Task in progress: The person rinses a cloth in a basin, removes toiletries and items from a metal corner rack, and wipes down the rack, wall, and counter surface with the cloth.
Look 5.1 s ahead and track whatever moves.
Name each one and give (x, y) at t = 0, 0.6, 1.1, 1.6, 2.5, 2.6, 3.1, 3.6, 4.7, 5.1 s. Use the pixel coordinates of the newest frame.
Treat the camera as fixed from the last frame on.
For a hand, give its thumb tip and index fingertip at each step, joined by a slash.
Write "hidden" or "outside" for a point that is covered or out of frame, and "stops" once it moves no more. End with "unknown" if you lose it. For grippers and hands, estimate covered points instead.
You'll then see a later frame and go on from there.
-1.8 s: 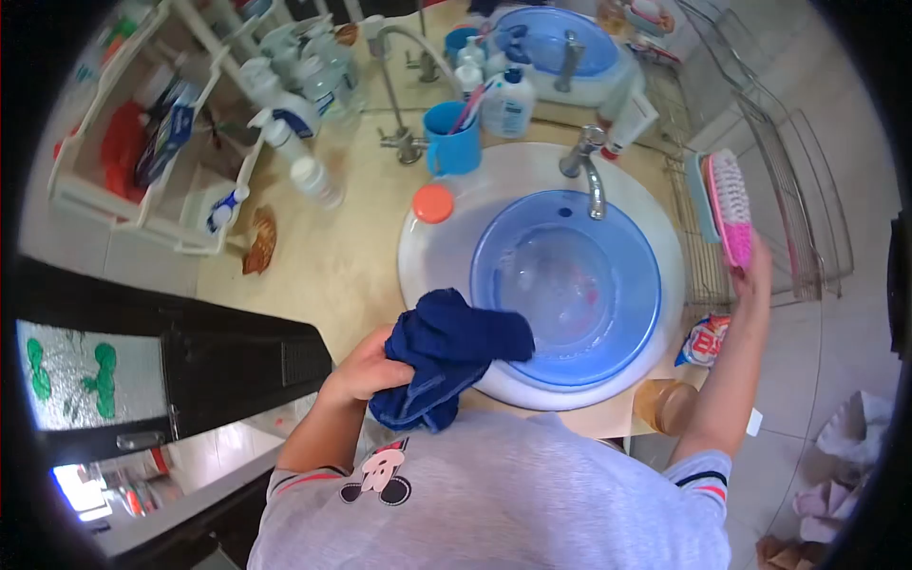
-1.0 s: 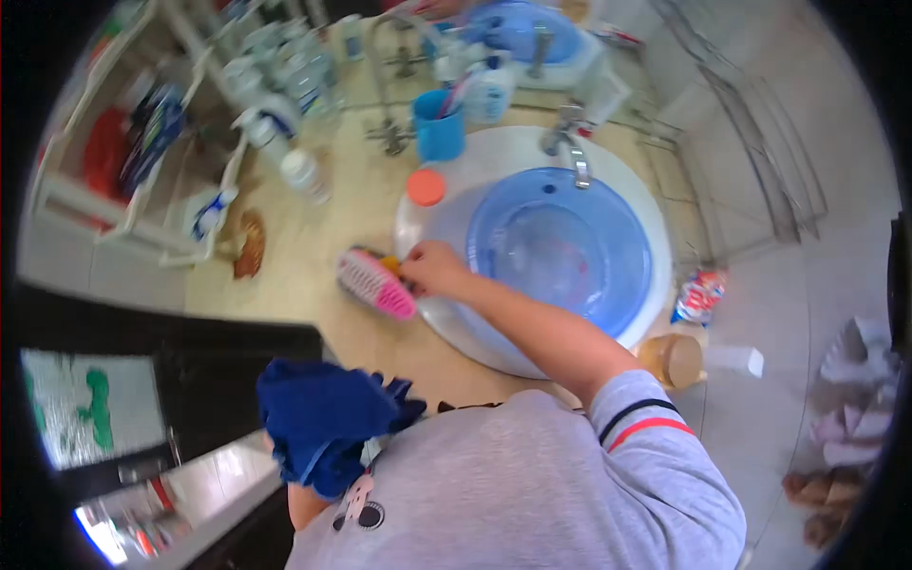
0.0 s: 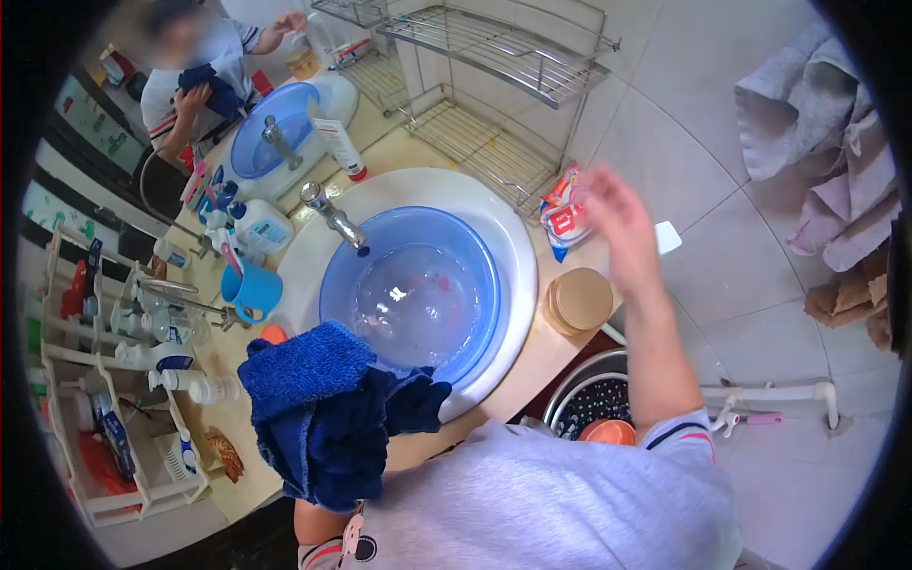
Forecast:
tall white carton: (663, 239) (663, 239) (644, 271) (642, 251) (603, 385) (612, 384) stops
red, white and blue detergent bag: (564, 214) (564, 214) (564, 214) (564, 214) (564, 214) (564, 214) (560, 217) (587, 232) (624, 251) (642, 238)
right hand: (585, 197)/(592, 167) (567, 132)/(578, 115) (662, 254)/(672, 230) (672, 216)/(682, 225) (628, 346)/(632, 348) (633, 327)/(636, 326) (560, 209)/(563, 200) (600, 224)/(607, 226) (638, 208)/(646, 206) (549, 164)/(561, 171)

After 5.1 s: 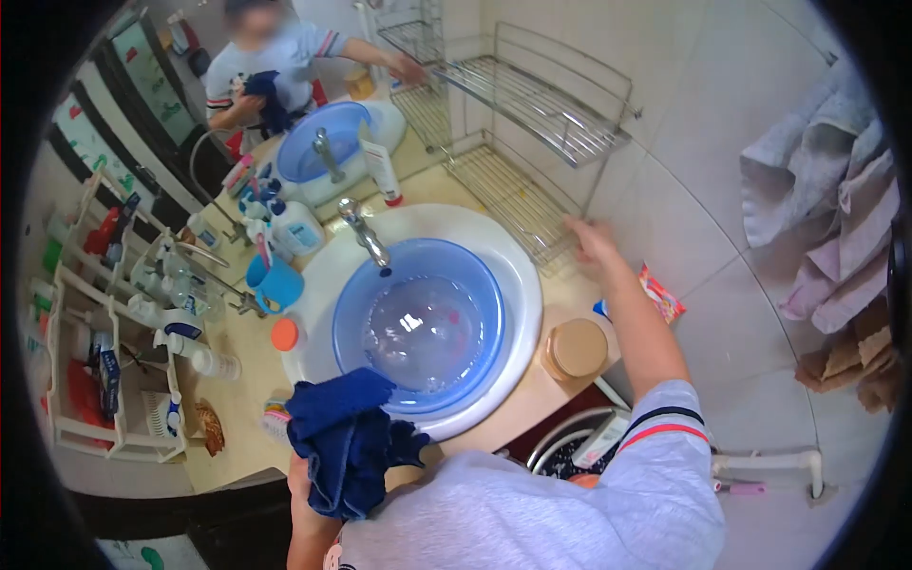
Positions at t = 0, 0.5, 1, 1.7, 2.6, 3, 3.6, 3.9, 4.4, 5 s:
dark blue cloth: (349, 442) (319, 455) (316, 425) (296, 315) (455, 345) (333, 251) (513, 395) (558, 384) (535, 388) (563, 365)
two-tier metal wire rack: (534, 145) (534, 142) (552, 134) (569, 184) (637, 408) (675, 436) (528, 406) (548, 429) (592, 395) (608, 415)
left hand: (299, 445)/(321, 410) (282, 475)/(298, 429) (275, 440)/(309, 386) (255, 321)/(288, 285) (467, 315)/(473, 305) (287, 230)/(321, 202) (598, 425)/(608, 410) (547, 363)/(551, 352) (528, 379)/(550, 357) (546, 346)/(552, 324)
right hand: (568, 219)/(579, 227) (569, 216)/(556, 227) (581, 226)/(579, 227) (622, 352)/(615, 340) (674, 526)/(667, 495) (703, 531)/(711, 499) (614, 508)/(670, 462) (632, 511)/(685, 475) (656, 496)/(677, 469) (654, 501)/(686, 465)

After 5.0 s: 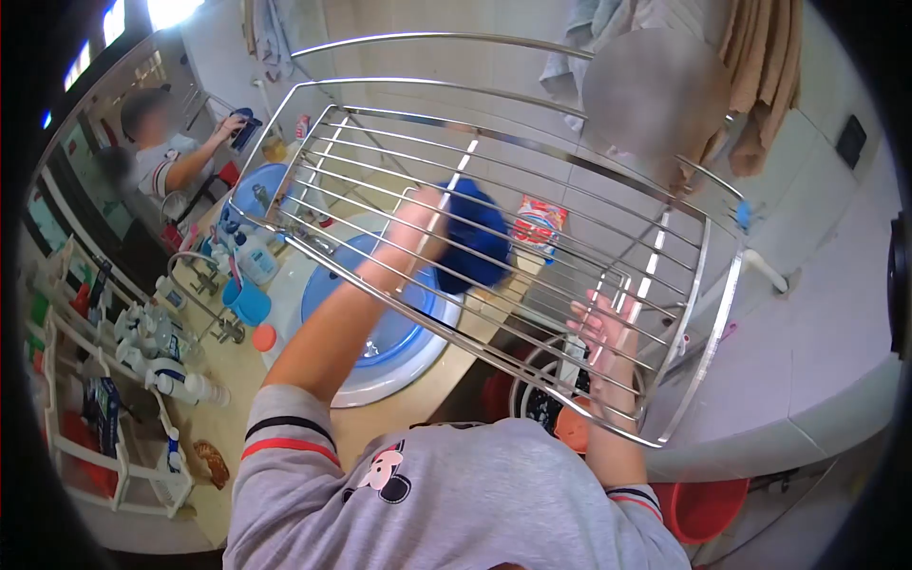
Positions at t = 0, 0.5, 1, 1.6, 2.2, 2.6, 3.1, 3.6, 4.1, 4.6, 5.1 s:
dark blue cloth: (470, 235) (496, 259) (366, 252) (436, 159) (401, 174) (572, 182) (409, 174) (314, 112) (579, 241) (554, 201) (525, 238)
two-tier metal wire rack: (506, 235) (496, 212) (534, 222) (512, 207) (502, 234) (458, 232) (529, 225) (557, 181) (550, 116) (438, 154) (440, 140)
left hand: (453, 225)/(452, 211) (503, 309)/(515, 298) (312, 229)/(313, 202) (447, 143)/(467, 95) (363, 125)/(376, 106) (516, 120)/(554, 70) (359, 88)/(368, 69) (246, 80)/(269, 53) (542, 218)/(556, 198) (579, 185)/(586, 162) (559, 180)/(562, 180)
right hand: (595, 302)/(611, 282) (592, 280)/(599, 260) (631, 285)/(641, 273) (590, 288)/(622, 265) (605, 293)/(638, 277) (590, 285)/(614, 258) (626, 304)/(656, 284) (609, 290)/(600, 284) (595, 257)/(581, 240) (574, 254)/(566, 232) (560, 266)/(583, 234)

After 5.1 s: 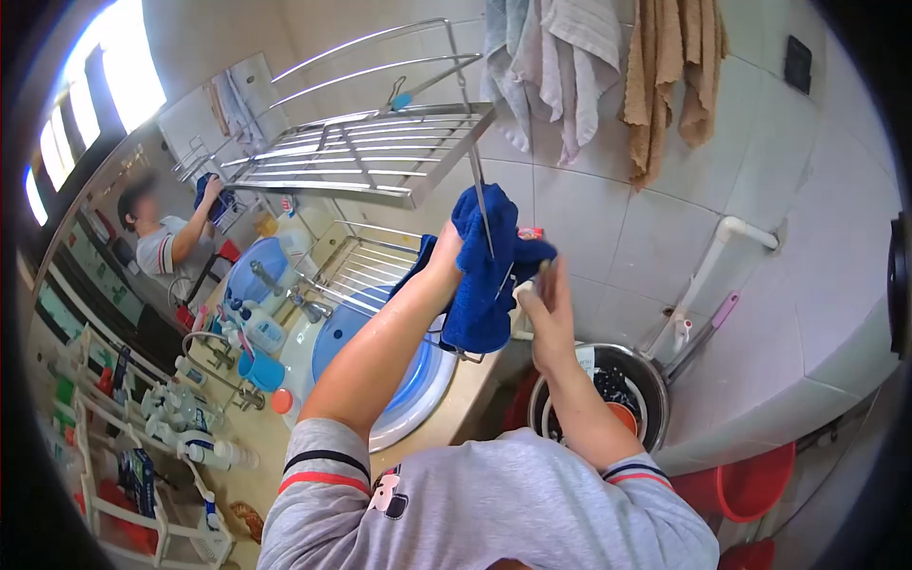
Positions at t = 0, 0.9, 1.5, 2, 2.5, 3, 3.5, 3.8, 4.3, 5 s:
dark blue cloth: (482, 271) (467, 286) (391, 234) (504, 304) (355, 228) (364, 232) (394, 252) (369, 201) (397, 152) (436, 220)
two-tier metal wire rack: (385, 199) (363, 211) (463, 198) (440, 211) (545, 202) (604, 190) (587, 199) (621, 221) (634, 237) (637, 256)
left hand: (500, 209)/(506, 207) (494, 259)/(496, 237) (345, 221)/(343, 199) (491, 304)/(492, 282) (300, 189)/(314, 182) (378, 225)/(359, 219) (410, 248)/(416, 243) (346, 186)/(351, 182) (413, 150)/(411, 140) (428, 204)/(434, 196)
right hand: (522, 288)/(541, 252) (510, 266)/(540, 218) (589, 207)/(579, 173) (558, 215)/(564, 178) (665, 223)/(658, 193) (696, 177)/(699, 150) (688, 198)/(680, 171) (728, 225)/(719, 205) (742, 233)/(741, 216) (764, 263)/(750, 244)

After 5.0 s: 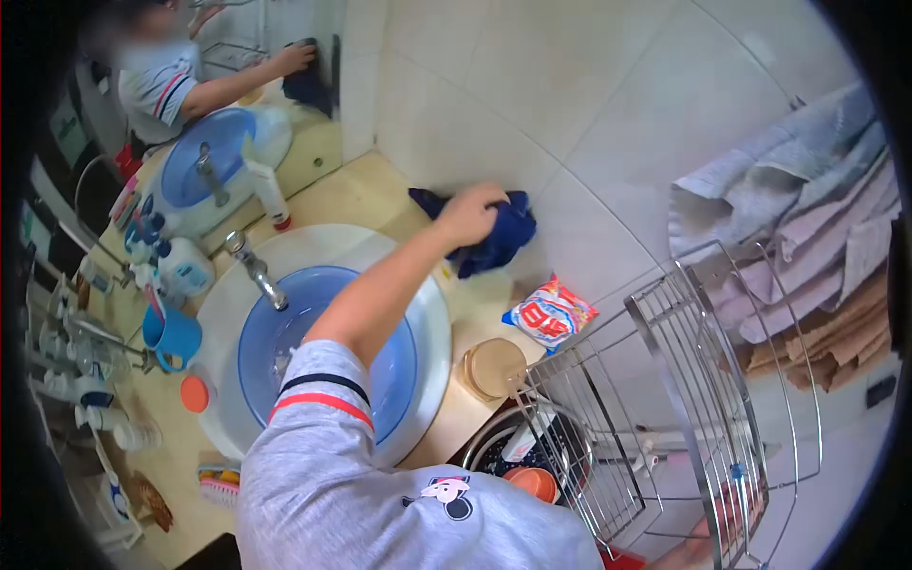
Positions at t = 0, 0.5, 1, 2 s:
dark blue cloth: (487, 232) (368, 184) (442, 238) (452, 296)
two-tier metal wire rack: (670, 413) (673, 420) (667, 420) (664, 439)
left hand: (488, 204)/(502, 196) (392, 185)/(378, 161) (450, 257)/(464, 250) (450, 269)/(469, 272)
right hand: (751, 520)/(754, 489) (755, 527)/(761, 502) (739, 522)/(754, 488) (731, 539)/(744, 514)

